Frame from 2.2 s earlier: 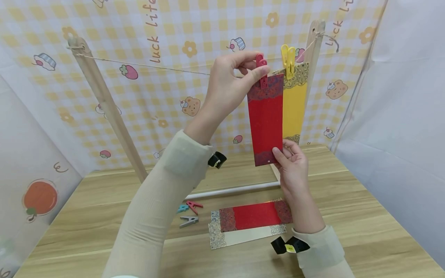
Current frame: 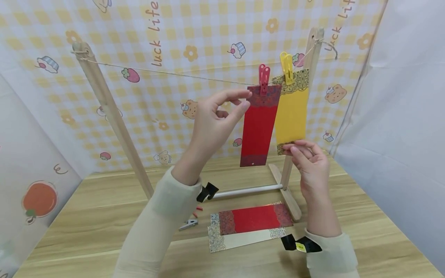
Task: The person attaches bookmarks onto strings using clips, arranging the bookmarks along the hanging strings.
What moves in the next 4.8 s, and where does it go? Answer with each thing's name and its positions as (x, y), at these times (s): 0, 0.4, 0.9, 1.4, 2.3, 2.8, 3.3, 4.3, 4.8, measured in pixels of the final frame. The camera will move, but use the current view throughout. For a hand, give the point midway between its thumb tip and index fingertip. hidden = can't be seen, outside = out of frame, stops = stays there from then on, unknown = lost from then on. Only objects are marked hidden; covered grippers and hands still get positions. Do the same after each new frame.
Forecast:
left hand: (247, 98) (232, 121) (204, 147) (188, 172) (191, 203) (191, 208) (191, 214) (199, 214) (201, 214)
right hand: (293, 145) (296, 146) (279, 156) (269, 174) (263, 206) (267, 210) (267, 215) (270, 221) (269, 217)

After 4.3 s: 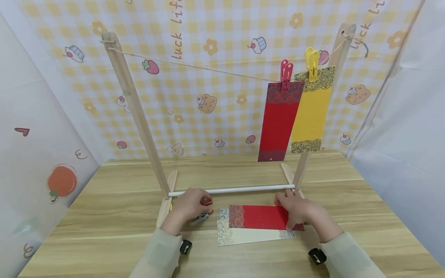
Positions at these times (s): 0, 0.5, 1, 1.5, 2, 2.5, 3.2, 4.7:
red bookmark: (266, 217) (267, 218) (266, 219) (263, 219) (260, 217) (258, 216) (253, 210) (236, 175)
red clip: (207, 202) (208, 201) (209, 196) (211, 192) (210, 191) (209, 189) (205, 178) (187, 144)
left hand: (210, 208) (212, 208) (211, 204) (214, 196) (213, 196) (211, 185) (204, 177) (183, 137)
right hand: (281, 221) (280, 217) (281, 215) (274, 213) (272, 211) (273, 210) (271, 207) (259, 183)

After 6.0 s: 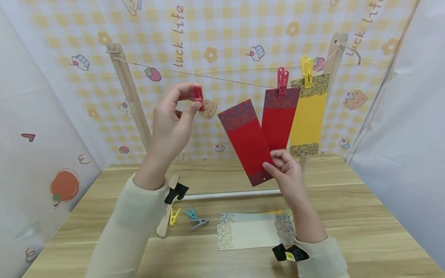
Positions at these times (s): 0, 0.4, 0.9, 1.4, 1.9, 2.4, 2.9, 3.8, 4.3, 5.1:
red bookmark: (248, 143) (253, 135) stops
red clip: (199, 98) (209, 80) (221, 71) (237, 73) (249, 73) (250, 79) (248, 81) (251, 87) stops
left hand: (198, 92) (208, 75) (222, 63) (238, 66) (250, 64) (252, 72) (250, 73) (254, 79) (254, 77) (246, 78)
right hand: (263, 161) (264, 155) (261, 153) (255, 156) (257, 155) (256, 155) (255, 155) (255, 155) (255, 156) (260, 156)

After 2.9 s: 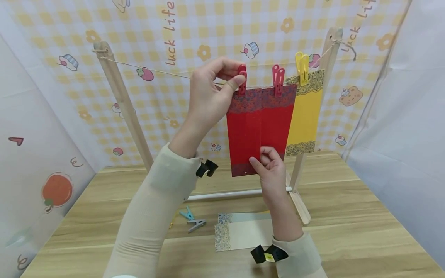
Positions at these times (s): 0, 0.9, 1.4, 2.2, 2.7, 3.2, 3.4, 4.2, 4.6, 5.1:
left hand: (244, 71) (248, 77) (248, 75) (240, 76) (241, 87) (237, 104) (234, 110) (206, 153) (192, 171) (192, 199)
right hand: (251, 155) (251, 155) (251, 156) (256, 155) (261, 154) (269, 153) (272, 152) (268, 171) (258, 193) (252, 218)

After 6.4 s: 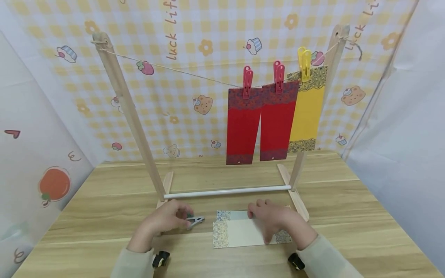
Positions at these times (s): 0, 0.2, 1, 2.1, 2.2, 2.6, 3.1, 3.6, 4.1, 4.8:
cream bookmark: (251, 232) (250, 232) (250, 227) (253, 220) (252, 219) (250, 215) (245, 208) (243, 203) (241, 200) (238, 190)
gray clip: (195, 221) (195, 221) (196, 221) (196, 220) (196, 219) (195, 215) (195, 209) (195, 206) (197, 202) (191, 191)
left hand: (190, 223) (190, 225) (188, 229) (187, 224) (187, 222) (187, 218) (187, 212) (188, 207) (189, 204) (185, 191)
right hand: (258, 234) (258, 234) (258, 227) (260, 218) (260, 217) (259, 213) (256, 209) (254, 205) (252, 202) (250, 195)

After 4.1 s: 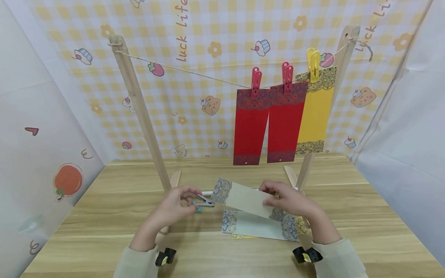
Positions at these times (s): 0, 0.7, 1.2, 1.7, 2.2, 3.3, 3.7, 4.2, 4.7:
cream bookmark: (248, 199) (245, 190) (239, 182) (236, 169) (235, 159) (233, 140) (230, 137) (228, 134) (229, 129)
gray clip: (204, 201) (199, 189) (195, 179) (191, 161) (182, 135) (185, 81) (197, 73) (211, 69) (213, 76)
left hand: (196, 203) (193, 189) (189, 178) (183, 156) (175, 131) (179, 74) (190, 64) (208, 62) (210, 67)
right hand: (259, 202) (257, 195) (251, 189) (248, 179) (246, 171) (241, 154) (237, 150) (236, 147) (237, 143)

